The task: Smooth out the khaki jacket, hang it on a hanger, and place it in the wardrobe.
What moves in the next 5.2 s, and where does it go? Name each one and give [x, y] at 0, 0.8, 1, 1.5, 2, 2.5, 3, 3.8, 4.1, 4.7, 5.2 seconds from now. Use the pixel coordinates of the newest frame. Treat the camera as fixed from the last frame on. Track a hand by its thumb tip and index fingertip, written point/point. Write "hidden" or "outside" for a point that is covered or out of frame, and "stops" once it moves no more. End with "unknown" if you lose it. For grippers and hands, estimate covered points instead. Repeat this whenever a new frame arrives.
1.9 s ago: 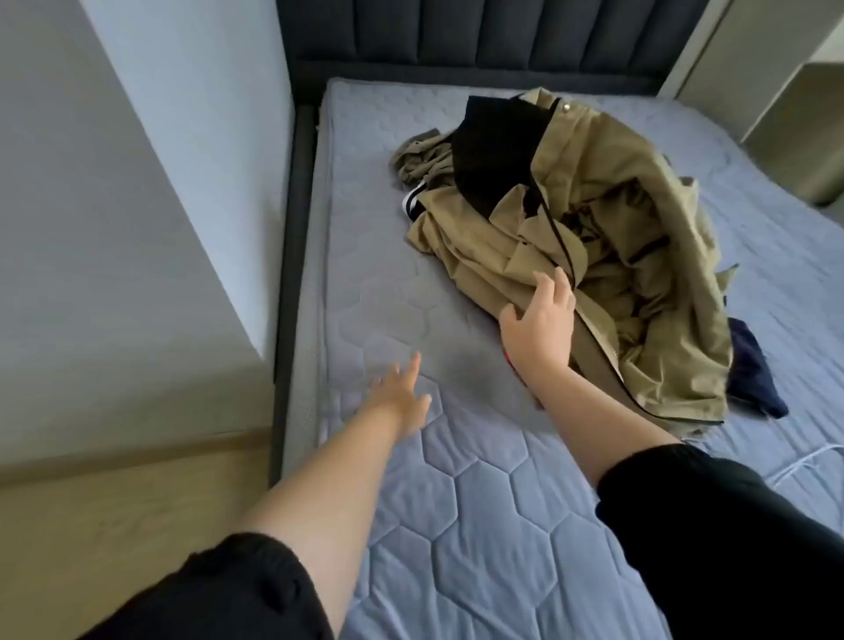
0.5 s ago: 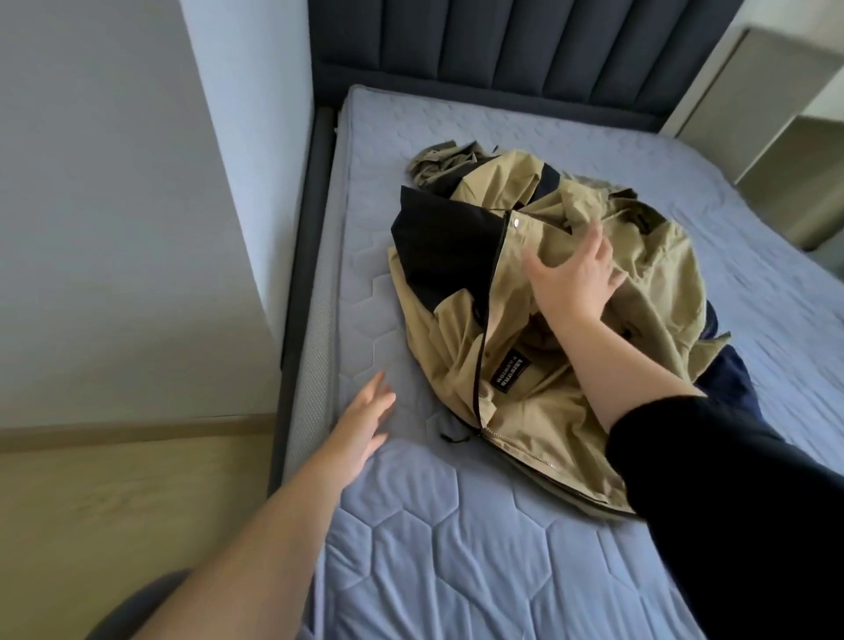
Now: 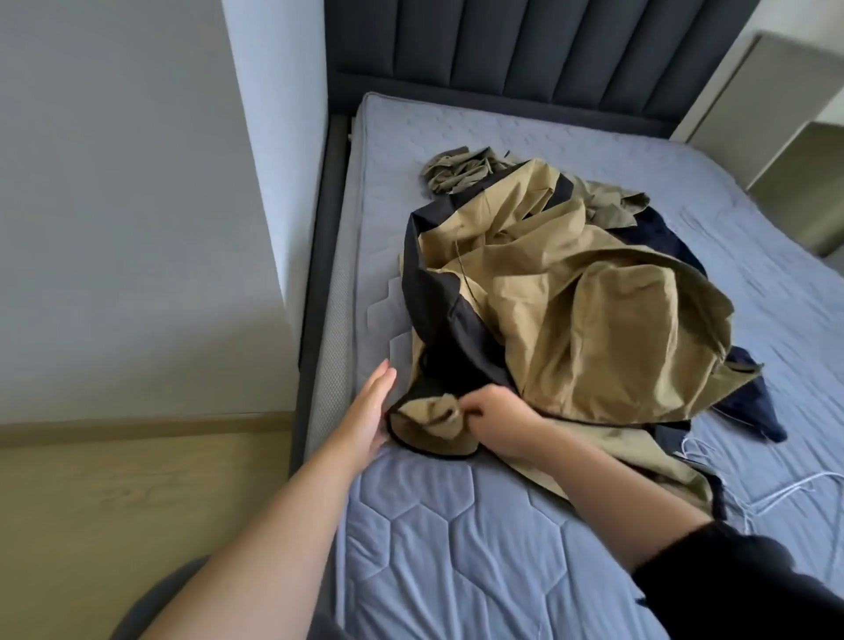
khaki and black jacket: [561, 317] [564, 332] [569, 322] [468, 399] outside hidden hidden hidden hidden hidden hidden
left hand: [394, 366]/[391, 355] [410, 407]/[420, 394] [413, 367]/[420, 359] [313, 146]/[314, 142] unknown
right hand: [471, 415]/[454, 423] [452, 421]/[460, 348] [434, 401]/[444, 341] [367, 195]/[366, 196] unknown

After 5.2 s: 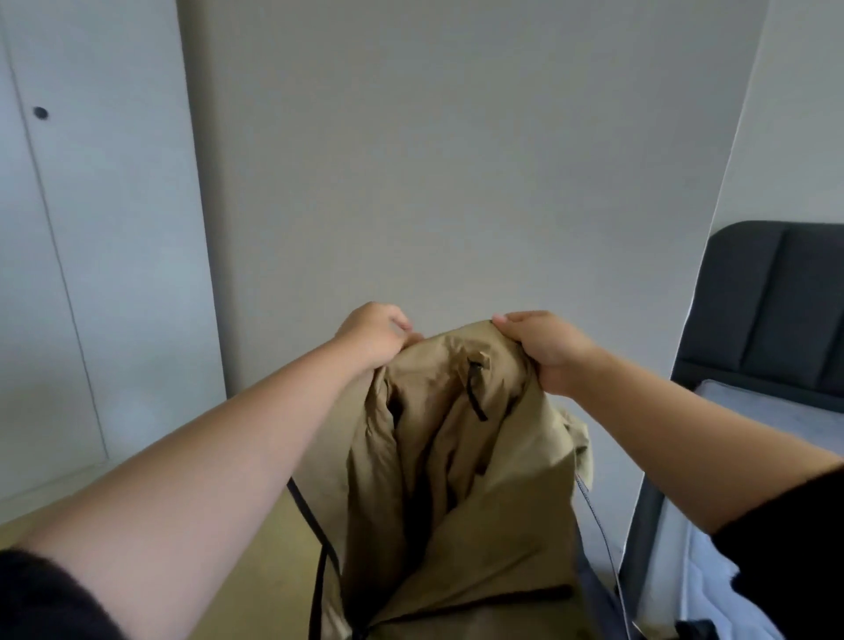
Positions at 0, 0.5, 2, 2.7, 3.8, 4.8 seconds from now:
khaki and black jacket: [455, 495] [467, 508] [308, 418] [311, 444] [407, 446] [723, 315]
left hand: [424, 333]/[413, 333] [456, 384]/[464, 383] [307, 196]/[280, 214] [344, 249]/[300, 250] [297, 271]/[294, 289] outside
right hand: [490, 321]/[478, 338] [487, 317]/[486, 337] [443, 291]/[431, 278] [394, 330]/[401, 307] [499, 266]/[489, 261] outside

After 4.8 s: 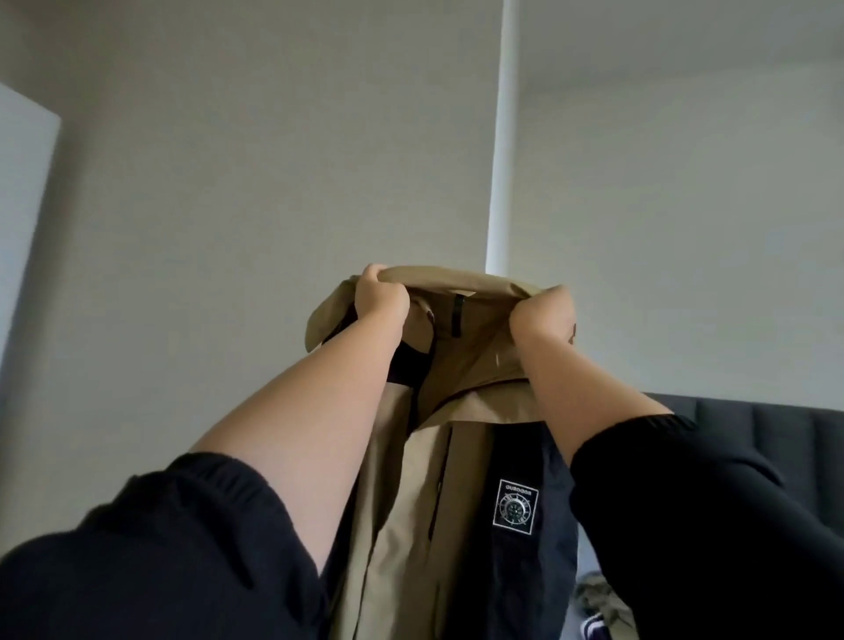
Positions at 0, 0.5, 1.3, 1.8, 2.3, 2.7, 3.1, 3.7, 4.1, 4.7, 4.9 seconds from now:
khaki and black jacket: [448, 475] [598, 491] outside outside outside outside outside outside outside outside outside
left hand: [377, 296]/[390, 272] [504, 332]/[504, 310] outside/[570, 617] outside outside outside outside outside outside outside outside
right hand: [532, 309]/[535, 302] [688, 317]/[690, 303] [658, 639]/[683, 620] outside outside outside outside outside outside outside outside

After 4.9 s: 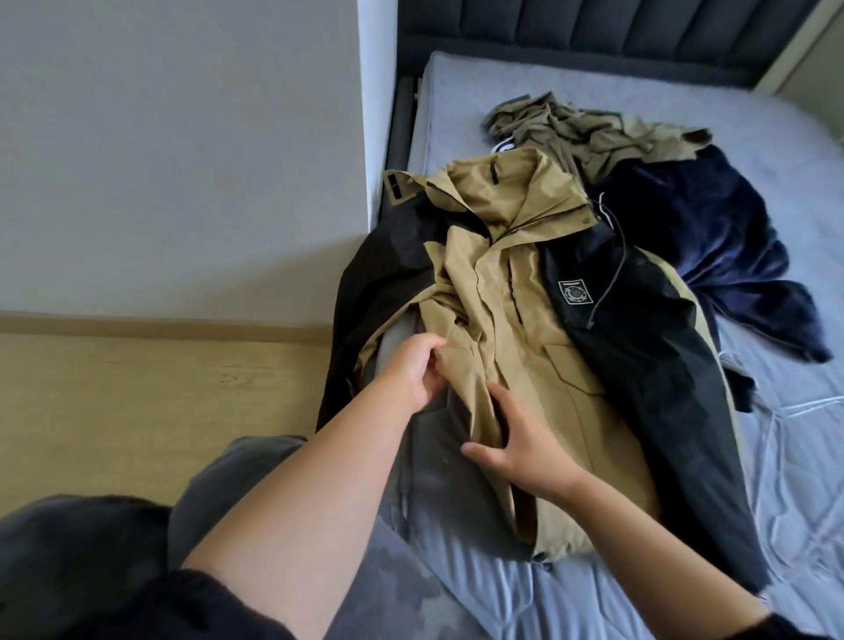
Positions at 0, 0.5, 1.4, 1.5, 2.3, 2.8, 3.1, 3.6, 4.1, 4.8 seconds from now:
khaki and black jacket: [527, 343] [523, 316] [525, 339] [523, 341] [507, 351] [499, 344] [497, 346] [497, 340] [498, 347] [503, 352]
white wire hanger: hidden [841, 461] [841, 461] [841, 461] [841, 461] [841, 461] [841, 461] outside [646, 271] [529, 300]
white wire hanger: hidden [828, 454] [828, 454] [828, 454] [828, 454] [828, 454] [828, 454] [839, 449] [823, 419] [808, 407]
left hand: [448, 345]/[456, 342] [492, 361]/[474, 328] [452, 385]/[412, 370] [442, 391]/[428, 389] [452, 412]/[453, 380] [574, 432]/[584, 387] [592, 454]/[599, 408] [573, 444]/[580, 402] [549, 406]/[552, 362] [481, 324]/[476, 316]
right hand: [459, 445]/[478, 388] [545, 341]/[526, 341] [493, 371]/[487, 371] [536, 340]/[532, 334] [644, 422]/[644, 418] [692, 408]/[698, 391] [732, 481]/[755, 495] [788, 468]/[783, 456] [690, 371]/[673, 366] [625, 351]/[607, 359]

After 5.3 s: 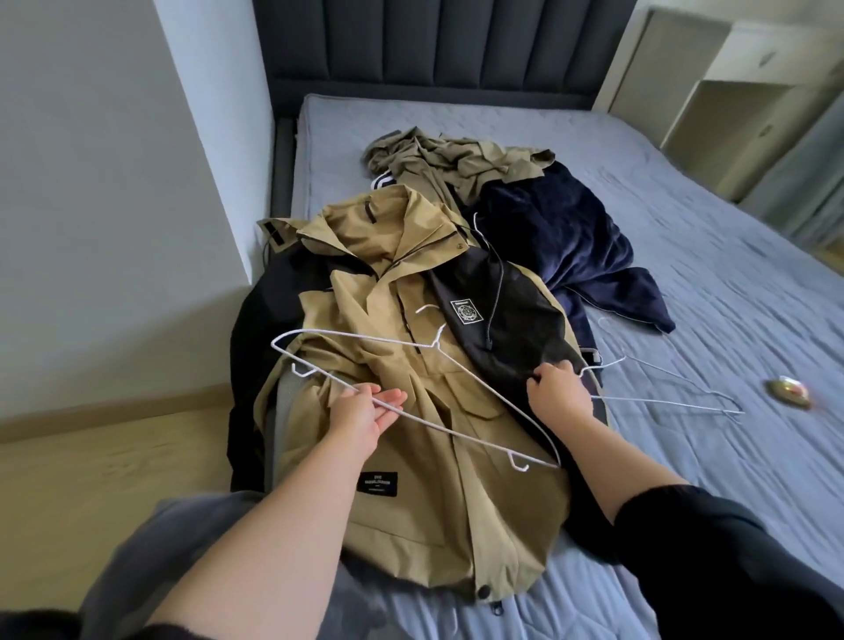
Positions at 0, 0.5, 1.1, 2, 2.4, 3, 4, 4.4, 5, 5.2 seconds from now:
white wire hanger: [415, 383] [465, 408] [430, 394] [367, 306] [379, 291] [438, 315] [464, 314] [460, 334] [481, 305] [466, 272]
white wire hanger: [640, 385] [720, 429] [703, 402] stops
left hand: [363, 389]/[379, 392] [410, 412]/[422, 422] [376, 386]/[390, 394] [333, 300]/[341, 285] [328, 302]/[338, 283] [343, 291]/[350, 285] [344, 263]/[343, 271] [326, 247]/[326, 250] [303, 286]/[313, 279] [283, 272]/[291, 265]
right hand: [537, 377]/[540, 373] [632, 482]/[648, 479] [462, 373]/[471, 388] [379, 270]/[395, 288] [406, 259]/[414, 269] [450, 281]/[461, 297] [495, 312]/[498, 300] [486, 340]/[489, 328] [486, 260]/[486, 282] [498, 258]/[489, 269]

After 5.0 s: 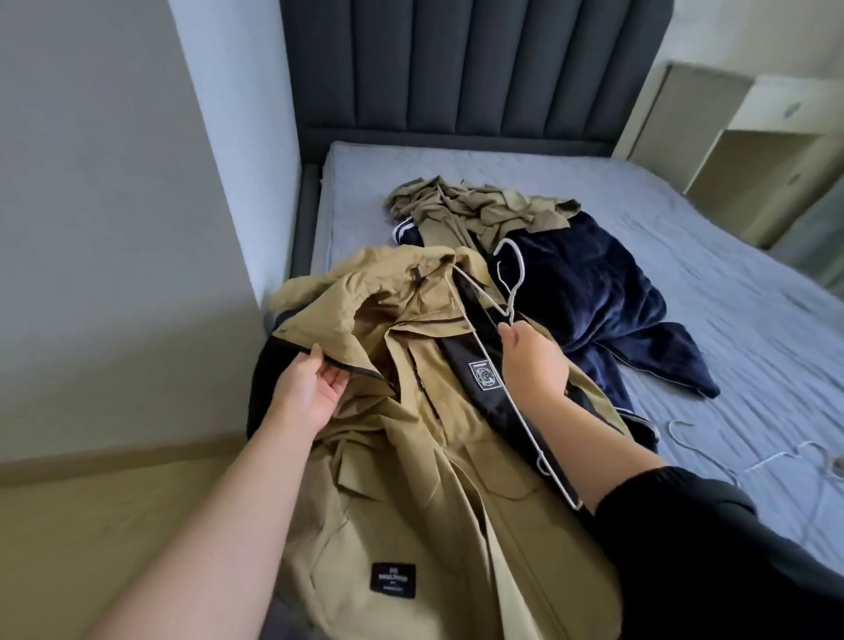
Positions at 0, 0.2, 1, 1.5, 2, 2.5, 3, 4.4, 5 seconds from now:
khaki and black jacket: [435, 435] [436, 438] [452, 428] [442, 424] [435, 434] [418, 416] [418, 441] stops
white wire hanger: [508, 369] [493, 337] [514, 306] [501, 334] [481, 363] [470, 285] [390, 299] [252, 314] [283, 325]
left hand: [318, 346]/[329, 339] [298, 333]/[307, 326] [274, 249]/[286, 230] [240, 264]/[251, 253] [383, 311]/[424, 308] [356, 235]/[322, 139] [364, 261]/[380, 260] [185, 277]/[172, 291] [201, 336]/[177, 341]
right hand: [514, 322]/[514, 346] [530, 324]/[519, 335] [563, 266]/[543, 294] [550, 277]/[532, 307] [459, 268]/[482, 318] [460, 187]/[503, 261] [361, 210]/[387, 238] [539, 307]/[534, 297] [547, 272]/[547, 287]

